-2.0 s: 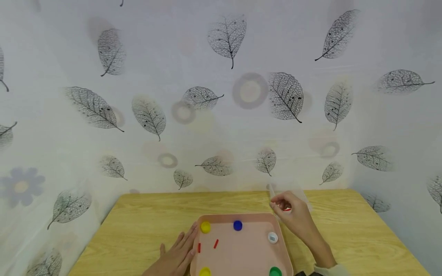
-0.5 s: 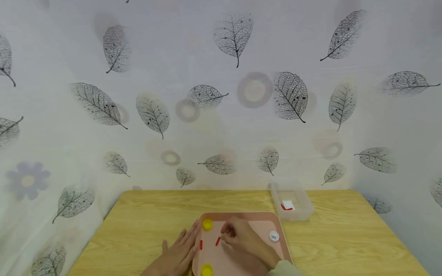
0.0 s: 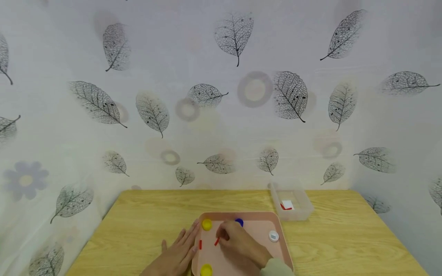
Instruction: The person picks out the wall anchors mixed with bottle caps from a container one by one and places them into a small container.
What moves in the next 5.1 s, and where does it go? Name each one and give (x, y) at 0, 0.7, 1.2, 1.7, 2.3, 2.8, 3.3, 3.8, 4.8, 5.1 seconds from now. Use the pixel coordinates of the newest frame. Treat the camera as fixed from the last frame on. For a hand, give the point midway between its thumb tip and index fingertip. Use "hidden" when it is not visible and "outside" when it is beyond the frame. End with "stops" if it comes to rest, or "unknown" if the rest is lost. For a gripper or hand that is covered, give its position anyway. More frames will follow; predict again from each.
red wall anchor: (217, 242) (216, 241) (221, 234) (231, 223) (253, 209) (267, 201) (280, 198) (286, 198) hidden hidden
right hand: (218, 240) (218, 243) (224, 236) (235, 227) (257, 213) (270, 206) (283, 203) (289, 203) (285, 202) (278, 203)

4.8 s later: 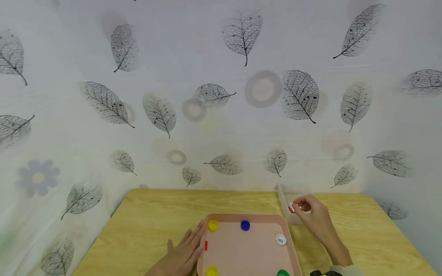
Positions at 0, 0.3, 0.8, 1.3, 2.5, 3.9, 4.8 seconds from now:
red wall anchor: (206, 245) (206, 245) (206, 245) (206, 245) (206, 245) (207, 244) (226, 233)
right hand: (294, 206) (286, 207) (269, 215) (249, 226) (212, 244) (206, 248) (228, 237)

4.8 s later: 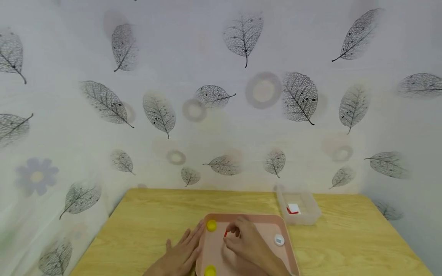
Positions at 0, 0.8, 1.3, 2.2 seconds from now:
red wall anchor: (226, 234) (257, 215) (280, 203) hidden
right hand: (227, 238) (257, 218) (281, 206) unknown

